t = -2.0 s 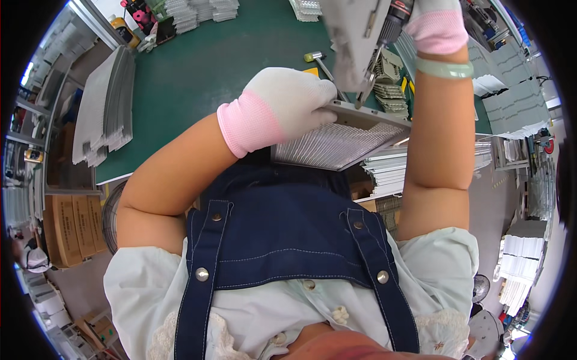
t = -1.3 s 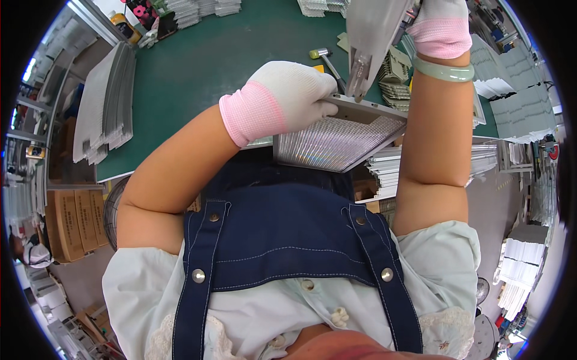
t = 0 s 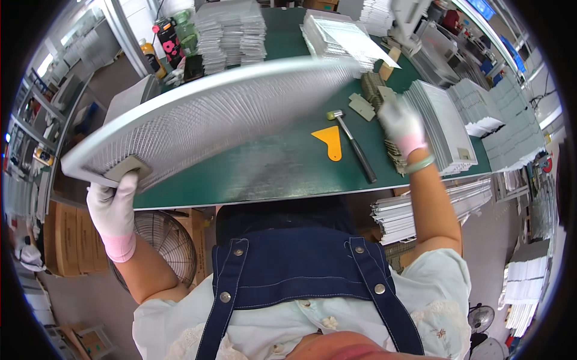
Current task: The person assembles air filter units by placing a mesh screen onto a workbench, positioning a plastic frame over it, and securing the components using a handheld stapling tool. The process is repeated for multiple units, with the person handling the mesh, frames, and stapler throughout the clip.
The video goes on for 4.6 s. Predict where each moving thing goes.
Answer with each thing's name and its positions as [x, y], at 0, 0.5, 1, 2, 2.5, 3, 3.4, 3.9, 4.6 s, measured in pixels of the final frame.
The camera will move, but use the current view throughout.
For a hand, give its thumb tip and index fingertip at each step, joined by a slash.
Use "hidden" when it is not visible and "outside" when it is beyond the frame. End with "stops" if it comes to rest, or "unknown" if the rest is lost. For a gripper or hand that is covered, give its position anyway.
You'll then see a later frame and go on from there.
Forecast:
aluminum-framed mesh filter: [212, 117] [222, 118] [221, 113] [247, 130] [248, 128] [251, 131] [384, 118] [457, 116] [453, 122]
small black-handled mallet: [353, 144] [328, 66] [310, 58] [331, 114] [324, 159] [342, 132] stops
left hand: [138, 173]/[132, 160] [189, 149]/[187, 138] [193, 154]/[189, 140] [298, 182]/[296, 151] [297, 175]/[286, 142] [215, 155]/[224, 159] [329, 218]/[337, 188] [304, 198]/[310, 172] [302, 199]/[309, 173]
right hand: [381, 110]/[390, 102] [337, 90]/[344, 84] [326, 69]/[334, 65] [336, 128]/[342, 124] [338, 176]/[340, 161] [297, 166]/[299, 150] [426, 163]/[430, 154] [475, 149]/[481, 146] [460, 153]/[475, 154]

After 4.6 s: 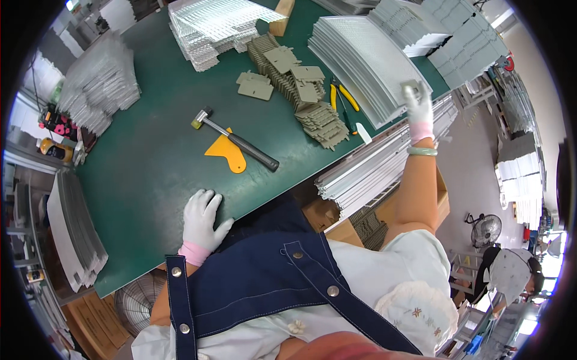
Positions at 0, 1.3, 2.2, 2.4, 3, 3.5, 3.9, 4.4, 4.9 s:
fine notched mesh sheet: [63, 232] [54, 229] [171, 180] [175, 172] [184, 170] [199, 164] stops
coarse notched mesh sheet: hidden hidden hidden hidden hidden [76, 74] [77, 50] [83, 67] [80, 61]
left hand: [227, 223]/[218, 196] [60, 238]/[50, 235] [141, 226]/[133, 207] [159, 212]/[154, 185] [182, 203]/[172, 177] [53, 87]/[50, 93] [61, 59]/[58, 66] [66, 103]/[68, 104] [63, 78]/[59, 71]
right hand: [401, 90]/[422, 83] [230, 196]/[218, 186] [172, 141]/[156, 159] [181, 162]/[182, 149] [233, 135]/[233, 114] [235, 171]/[232, 141] [236, 172]/[237, 143] [232, 169]/[229, 143] [104, 59]/[104, 36]

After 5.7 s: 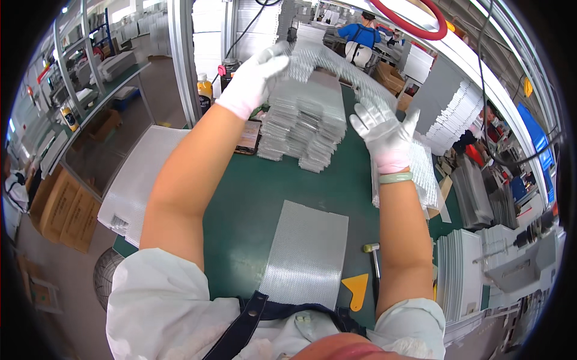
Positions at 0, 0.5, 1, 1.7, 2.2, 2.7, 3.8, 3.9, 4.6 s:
coarse notched mesh sheet: [332, 67] [330, 174] [309, 268] [303, 267] [303, 265] stops
shiny notched mesh sheet: [424, 175] [424, 175] [424, 175] [424, 175] [424, 175] [424, 175] [306, 200] [311, 206] [334, 231]
left hand: [285, 57]/[288, 47] [280, 195]/[277, 190] [284, 275]/[262, 255] [278, 275]/[260, 260] [275, 274]/[261, 257] [277, 288]/[276, 259] [346, 292]/[335, 243] [335, 289]/[330, 247] [280, 300]/[276, 289]
right hand: [410, 108]/[373, 99] [381, 225]/[387, 211] [328, 299]/[350, 287] [322, 300]/[342, 292] [322, 301]/[341, 293] [316, 305]/[331, 282] [318, 295]/[328, 269] [309, 304]/[320, 277] [371, 304]/[376, 288]

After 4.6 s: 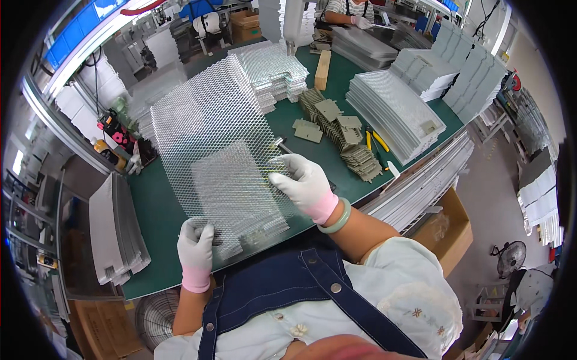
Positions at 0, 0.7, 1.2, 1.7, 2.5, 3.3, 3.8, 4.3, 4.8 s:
shiny notched mesh sheet: [216, 153] [215, 152] [213, 157] [232, 201] [234, 201] [236, 194] [237, 192] [237, 192] [229, 194]
left hand: [208, 225]/[204, 221] [200, 221]/[193, 213] [197, 224]/[183, 218] [221, 224]/[195, 217] [230, 224]/[214, 230] [227, 232]/[208, 231] [228, 235]/[204, 219] [229, 239]/[218, 218] [232, 248]/[218, 216]
right hand: [269, 176]/[270, 163] [274, 185]/[272, 164] [269, 201]/[271, 169] [273, 210]/[285, 182] [272, 212]/[281, 189] [266, 216]/[277, 202] [269, 220]/[278, 200] [264, 232]/[264, 204] [263, 234]/[261, 203]

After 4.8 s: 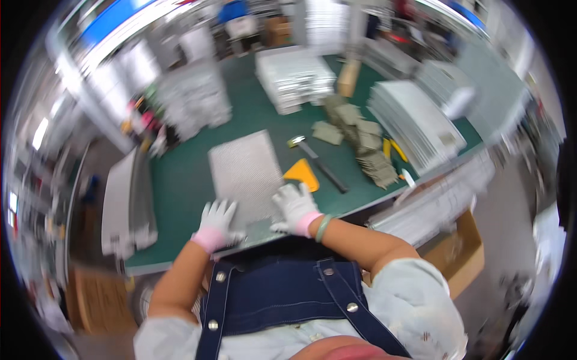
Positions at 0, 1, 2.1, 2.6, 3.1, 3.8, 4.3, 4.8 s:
shiny notched mesh sheet: [248, 180] [244, 191] [259, 192] [256, 188] [255, 188] [256, 193] [251, 206] [252, 210]
gray-green plastic latch plate: hidden hidden hidden [376, 132] [375, 122] [278, 257] [279, 247] [275, 243]
left hand: [242, 235]/[234, 202] [253, 237]/[240, 220] [241, 238]/[257, 245] [237, 238]/[256, 243] [239, 239]/[254, 246] [245, 240]/[254, 239] [252, 244]/[256, 243] [249, 244]/[256, 244]
right hand: [275, 226]/[279, 196] [376, 178]/[394, 161] [392, 177]/[398, 172] [368, 127]/[382, 123] [367, 117]/[382, 118] [287, 251]/[282, 250] [288, 246]/[282, 241] [283, 243]/[278, 239]

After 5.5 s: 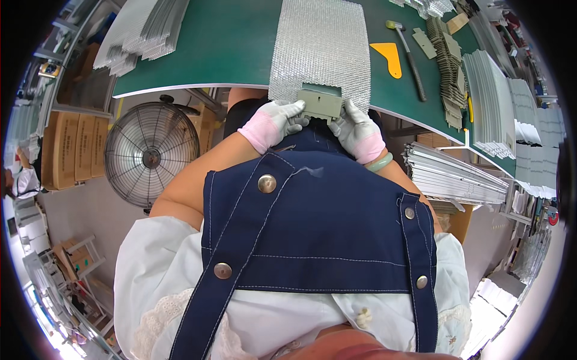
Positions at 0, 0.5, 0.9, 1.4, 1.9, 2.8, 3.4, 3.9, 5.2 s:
shiny notched mesh sheet: [321, 52] [326, 50] [324, 46] [325, 62] [324, 63] [331, 53] [363, 43] [389, 48] [382, 46]
gray-green plastic latch plate: [320, 104] [322, 101] [324, 94] [330, 111] [328, 112] [336, 107] [346, 80] stops
left hand: [302, 101]/[304, 108] [303, 87]/[294, 80] [329, 80]/[338, 55] [332, 88]/[342, 66] [331, 89]/[341, 66] [332, 107]/[345, 69] [330, 103]/[344, 50] [351, 121]/[360, 71] [373, 152]/[390, 123]
right hand: [349, 101]/[337, 98] [331, 115]/[316, 126] [323, 93]/[310, 106] [331, 107]/[316, 122] [329, 108]/[315, 121] [343, 127]/[333, 133] [422, 178]/[419, 193] [409, 177]/[403, 191] [468, 169]/[455, 163]

